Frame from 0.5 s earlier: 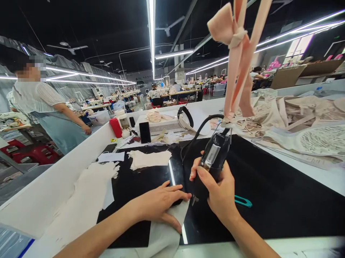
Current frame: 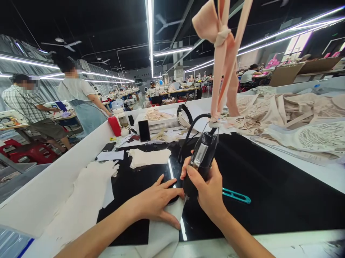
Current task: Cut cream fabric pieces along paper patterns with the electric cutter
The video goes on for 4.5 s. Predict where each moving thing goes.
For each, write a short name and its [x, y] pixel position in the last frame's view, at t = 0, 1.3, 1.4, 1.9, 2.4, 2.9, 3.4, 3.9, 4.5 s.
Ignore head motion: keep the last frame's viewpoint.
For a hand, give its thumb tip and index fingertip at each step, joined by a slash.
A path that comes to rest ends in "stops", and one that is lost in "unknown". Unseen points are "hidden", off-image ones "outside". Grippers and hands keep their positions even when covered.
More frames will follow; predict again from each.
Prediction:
black electric cutter: [201, 161] [199, 173] [198, 172] [201, 168] [203, 165] [206, 172] [218, 177] [216, 172] [181, 153]
cream fabric piece: [166, 231] [164, 236] [164, 234] [173, 205] [170, 212] [169, 227] [174, 228] stops
left hand: [183, 233]/[186, 201] [182, 238]/[192, 192] [183, 238]/[192, 191] [178, 224]/[173, 219] [164, 225]/[168, 221] [163, 203]/[171, 201] [163, 210]/[171, 205] [165, 212]/[172, 208] [165, 211]/[172, 207]
right hand: [186, 164]/[192, 155] [181, 178]/[187, 164] [181, 178]/[187, 165] unknown

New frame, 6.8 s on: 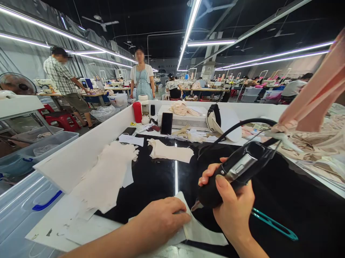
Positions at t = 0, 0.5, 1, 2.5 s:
black electric cutter: [238, 171] [248, 176] [264, 183] [263, 188]
cream fabric piece: [187, 226] [188, 227] [187, 225] [170, 213]
left hand: [183, 221]/[190, 223] [182, 221]/[190, 223] [182, 218]/[192, 221] [193, 235]/[202, 231]
right hand: [213, 171]/[221, 163] [220, 174]/[229, 166] [233, 179]/[240, 170] [233, 186]/[240, 175]

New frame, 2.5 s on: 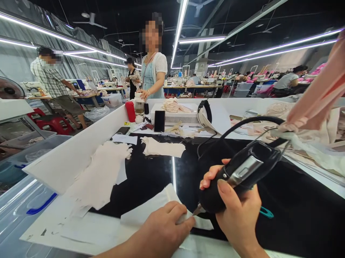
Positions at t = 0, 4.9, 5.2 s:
black electric cutter: [241, 174] hidden [234, 144]
cream fabric piece: [164, 206] [162, 188] [164, 171]
left hand: [186, 225]/[194, 221] [165, 174]/[157, 188] [154, 147]/[148, 157]

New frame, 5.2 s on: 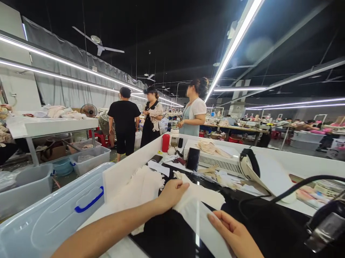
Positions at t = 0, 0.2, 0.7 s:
cream fabric piece: [198, 217] [201, 195] [200, 196]
left hand: [189, 183]/[181, 193] [191, 173]/[187, 173] [188, 180]/[185, 177]
right hand: [208, 214]/[209, 226] [213, 192]/[214, 200] [215, 192]/[214, 191]

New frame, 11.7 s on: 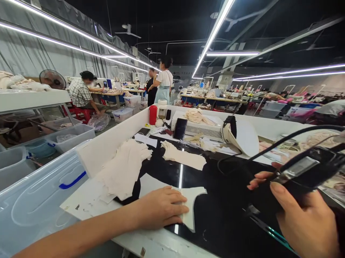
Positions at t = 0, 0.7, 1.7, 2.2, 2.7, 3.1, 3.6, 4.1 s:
black electric cutter: [305, 171] [265, 203] [253, 199] [248, 194] [249, 196] [250, 196] [248, 195] [248, 194]
left hand: [184, 224]/[188, 213] [188, 223]/[181, 232] [181, 220]/[184, 226] [183, 223]/[186, 228] [188, 219]/[188, 220] [185, 215]/[190, 221] [186, 221]/[193, 225] [184, 220]/[191, 224]
right hand: [266, 177]/[270, 171] [234, 204]/[236, 184] [223, 198]/[233, 183] [219, 194]/[230, 181] [219, 196]/[230, 181] [217, 194]/[228, 179] stops

